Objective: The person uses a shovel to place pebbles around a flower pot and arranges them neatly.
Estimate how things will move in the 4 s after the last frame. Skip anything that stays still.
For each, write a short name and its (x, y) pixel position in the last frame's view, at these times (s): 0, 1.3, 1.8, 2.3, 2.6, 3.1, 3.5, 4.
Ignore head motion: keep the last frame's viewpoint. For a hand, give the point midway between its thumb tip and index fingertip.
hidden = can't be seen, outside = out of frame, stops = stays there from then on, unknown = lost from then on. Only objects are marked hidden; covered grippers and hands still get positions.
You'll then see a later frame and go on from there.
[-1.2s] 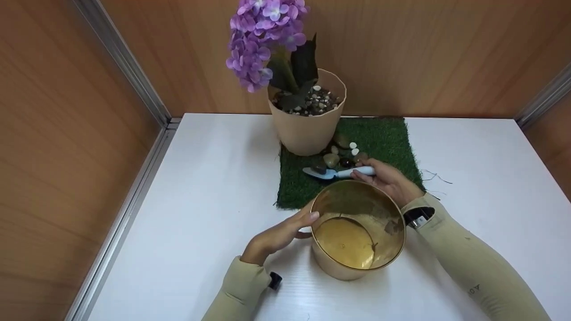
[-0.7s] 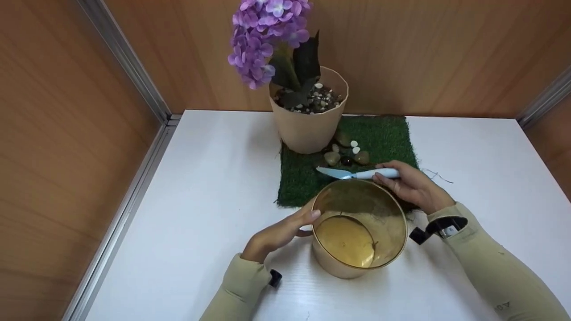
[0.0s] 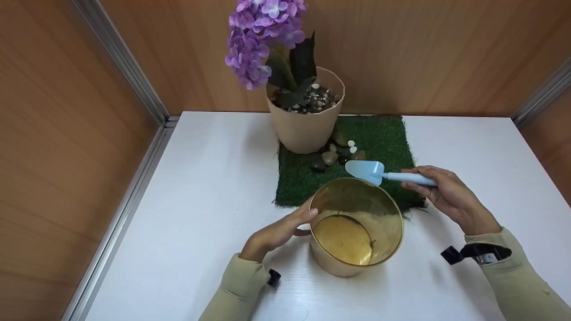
light blue toy shovel: (386, 176) (431, 170) (443, 168) (446, 169) (435, 171) stops
right hand: (411, 171) (454, 176) (455, 178) (447, 181) (434, 192) (428, 197) stops

